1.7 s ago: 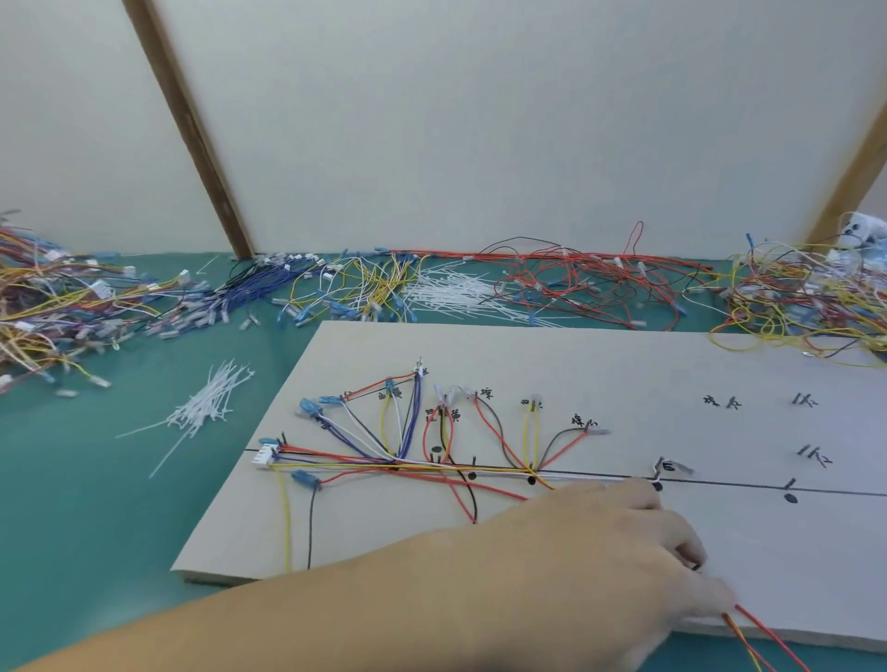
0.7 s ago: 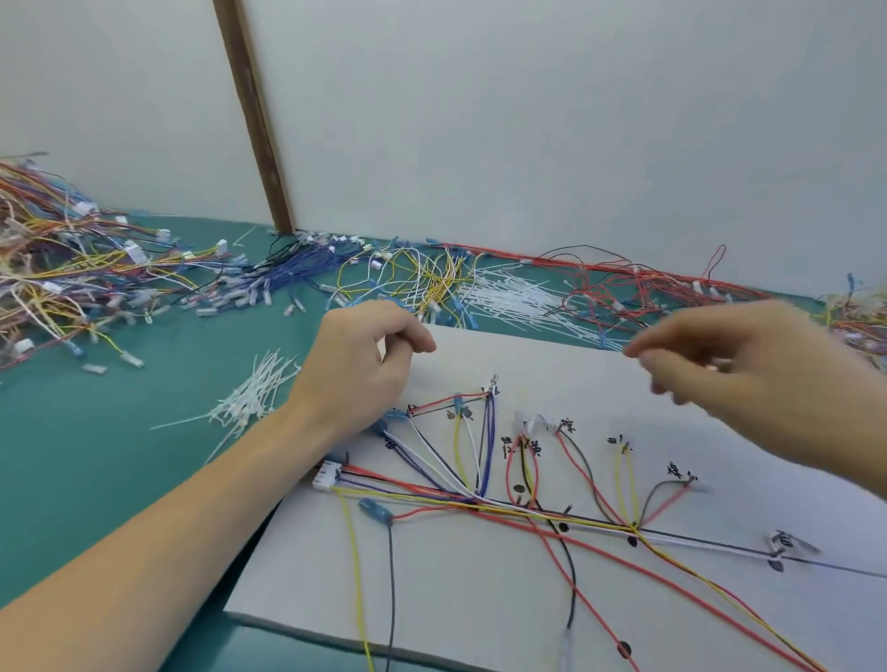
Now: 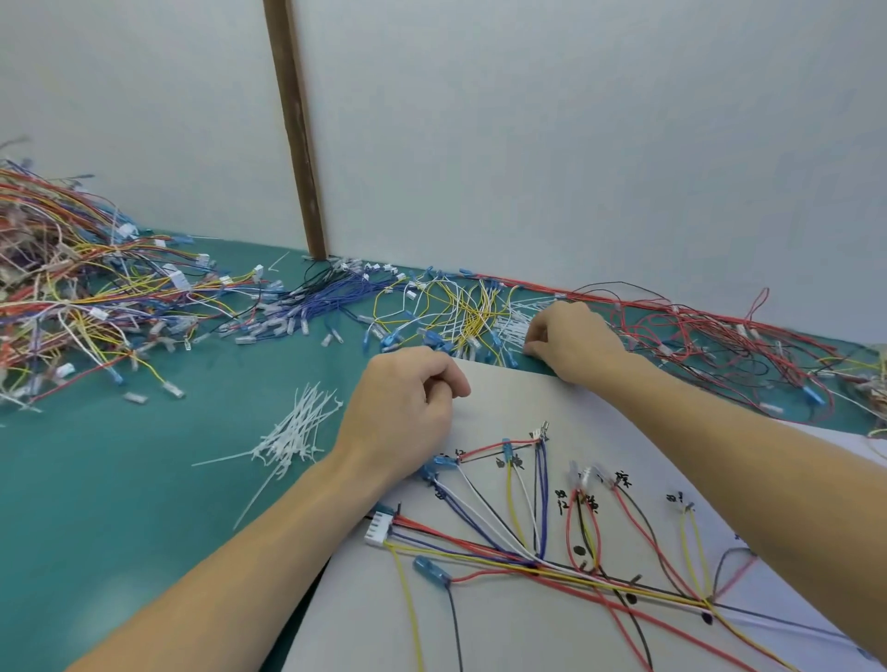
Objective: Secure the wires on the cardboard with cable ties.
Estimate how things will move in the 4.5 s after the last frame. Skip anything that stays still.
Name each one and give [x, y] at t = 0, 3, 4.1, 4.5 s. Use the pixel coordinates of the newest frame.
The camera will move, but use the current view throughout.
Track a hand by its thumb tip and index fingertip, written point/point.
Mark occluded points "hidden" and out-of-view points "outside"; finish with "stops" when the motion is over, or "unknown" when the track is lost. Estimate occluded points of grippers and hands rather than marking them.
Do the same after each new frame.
long yellow wire: [413, 623] [678, 584] [644, 618] [645, 618]
white cable tie: hidden outside [609, 465] [585, 475]
left hand: [431, 382]/[466, 392] [542, 572]/[543, 556] [543, 574]/[530, 553] [555, 552]/[560, 515]
right hand: [529, 345]/[530, 348] outside/[799, 531] [581, 470]/[555, 480] [563, 469]/[546, 465]

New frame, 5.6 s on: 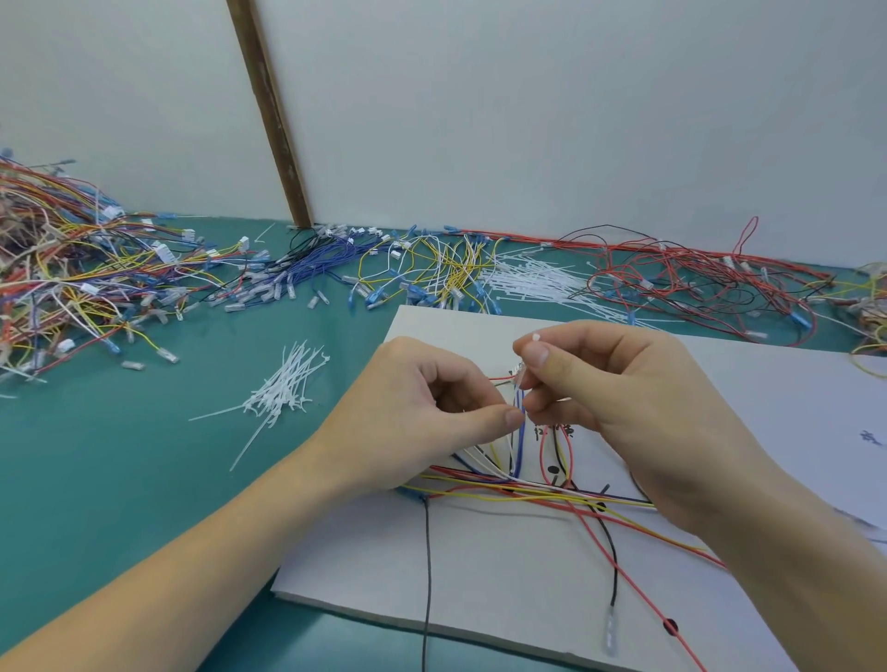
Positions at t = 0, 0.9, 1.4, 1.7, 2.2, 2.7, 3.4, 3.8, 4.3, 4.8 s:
long yellow wire: [582, 507] [582, 507] [582, 507] [582, 507] [567, 511] [565, 502] [571, 502] [576, 504] [567, 499] [567, 494]
white cable tie: [524, 369] [539, 378] [545, 368] [525, 393] [513, 412] [499, 427] [501, 446] [504, 443] stops
left hand: [517, 412]/[502, 419] [526, 425]/[519, 430] [481, 395]/[476, 410] [497, 466]/[484, 457] [494, 510]/[480, 472] [490, 493]/[478, 475] [507, 529]/[513, 504] [516, 544]/[504, 515] [509, 491]/[510, 495] [506, 465]/[491, 447]
right hand: [531, 351]/[519, 357] [544, 367]/[542, 365] [542, 368]/[540, 361] [530, 381]/[526, 375] [511, 394]/[512, 399] [501, 416]/[507, 422] [505, 437]/[495, 442] [504, 437]/[502, 452] [513, 443]/[493, 433] [508, 439]/[500, 436]

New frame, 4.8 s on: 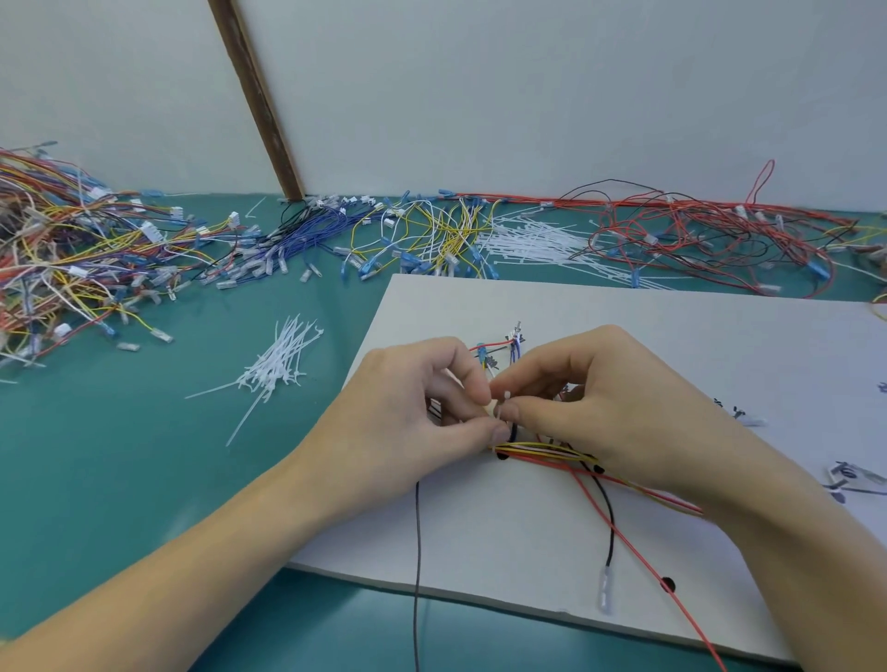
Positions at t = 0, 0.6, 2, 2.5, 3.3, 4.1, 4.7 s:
left hand: [500, 430]/[483, 413] [492, 426]/[506, 417] [498, 424]/[493, 404] [497, 424]/[495, 424] [501, 419]/[496, 422] [505, 412]/[506, 416] [502, 435]/[498, 444]
right hand: [502, 404]/[492, 401] [509, 408]/[500, 409] [501, 399]/[507, 412] [506, 401]/[506, 417] [505, 392]/[506, 412] [503, 385]/[502, 400] [516, 359]/[512, 375]

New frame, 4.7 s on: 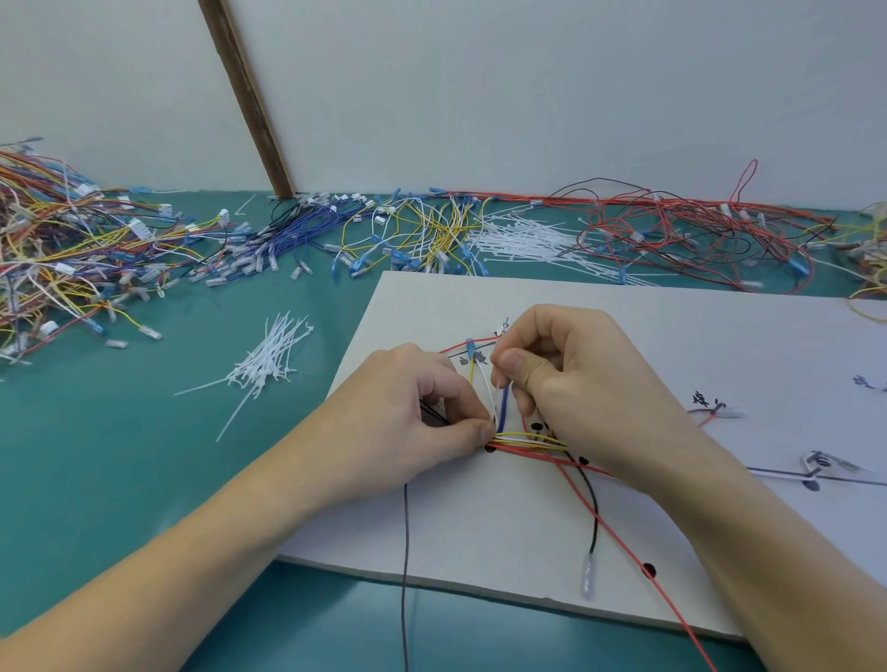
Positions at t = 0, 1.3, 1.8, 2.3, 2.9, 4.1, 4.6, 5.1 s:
white cable tie: hidden hidden hidden hidden [568, 234] [622, 320] [597, 350] [582, 368]
left hand: [490, 428]/[485, 437] [491, 439]/[485, 443] [495, 416]/[492, 420] [497, 401]/[483, 417] [500, 424]/[501, 391] [584, 352]/[585, 352] [564, 357]/[569, 353] [573, 372]/[578, 356]
right hand: [504, 354]/[499, 369] [493, 354]/[498, 377] [542, 253]/[524, 258] [494, 252]/[498, 257] [580, 216]/[562, 210] [641, 305]/[622, 310] [639, 331]/[616, 336] [590, 357]/[595, 375]

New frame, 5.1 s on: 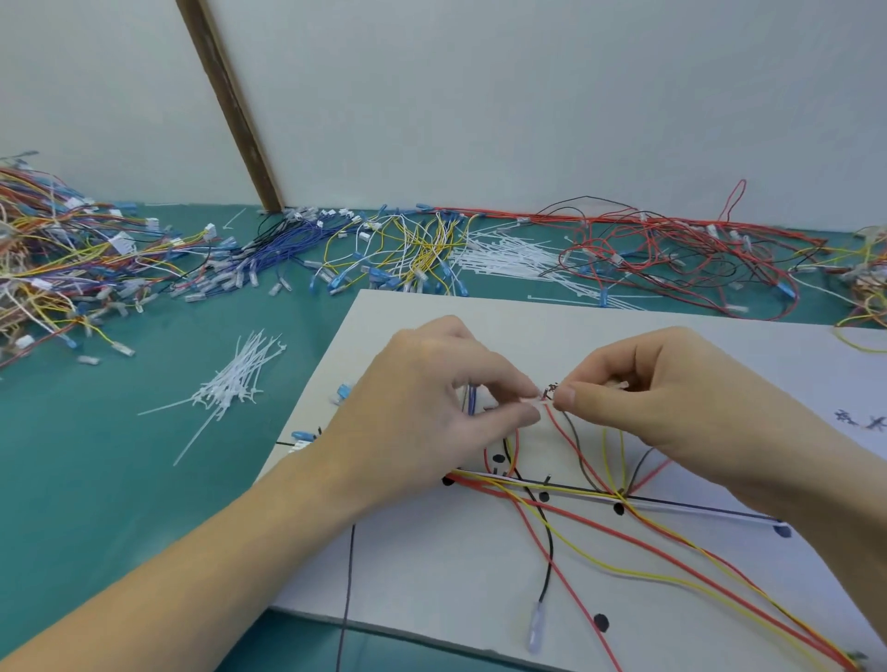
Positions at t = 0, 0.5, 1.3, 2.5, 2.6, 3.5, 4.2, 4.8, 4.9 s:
long yellow wire: [565, 543] [565, 543] [565, 543] [565, 543] [565, 543] [565, 543] [585, 523] [597, 528] [601, 532]
white cable tie: [541, 400] [546, 449] [509, 445] [534, 431] [533, 429] [522, 418] stops
left hand: [530, 405]/[536, 387] [484, 437]/[487, 434] [487, 441]/[491, 440] [488, 427]/[501, 427] [493, 427]/[504, 421] [495, 433]/[498, 418] [495, 477]/[505, 469] [504, 483]/[506, 475] [515, 485]/[512, 474]
right hand: [549, 390]/[555, 408] [582, 436]/[580, 437] [529, 432]/[555, 466] [523, 443]/[514, 436] [523, 438]/[523, 436] [517, 419]/[515, 429] [522, 424]/[514, 434] stops

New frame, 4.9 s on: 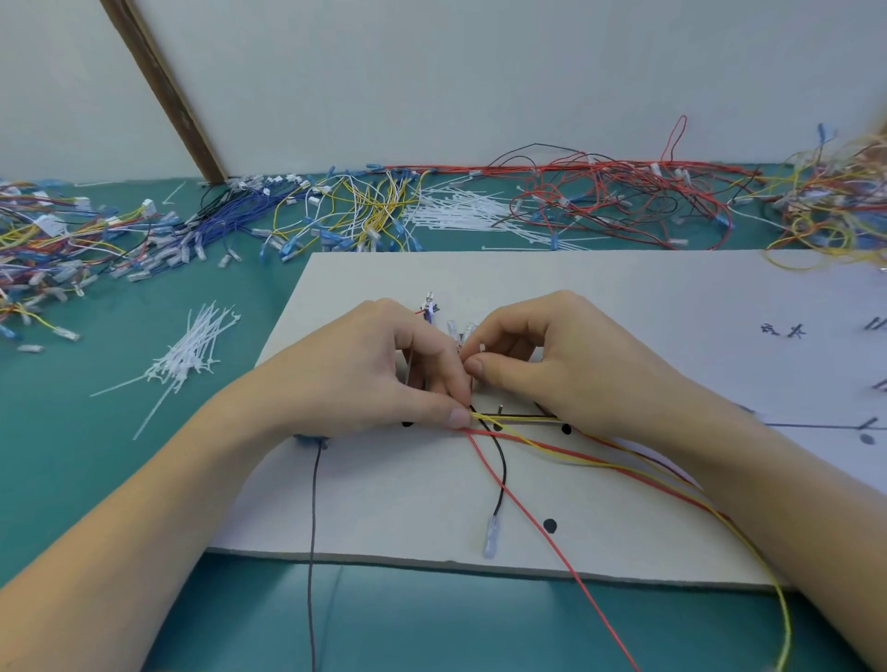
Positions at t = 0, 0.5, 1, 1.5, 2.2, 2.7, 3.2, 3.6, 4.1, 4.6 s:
left hand: [469, 416]/[464, 406] [464, 368]/[450, 356] [457, 366]/[453, 357] [461, 365]/[459, 356] [460, 365]/[458, 361] [462, 364]/[460, 359] [463, 365]/[461, 359] [460, 369]/[460, 362] [466, 372]/[463, 354] [466, 370]/[469, 348]
right hand: [475, 362]/[467, 368] [474, 359]/[468, 367] [472, 363]/[480, 347] [473, 360]/[471, 352] [469, 364]/[473, 362] [470, 360]/[474, 360] stops

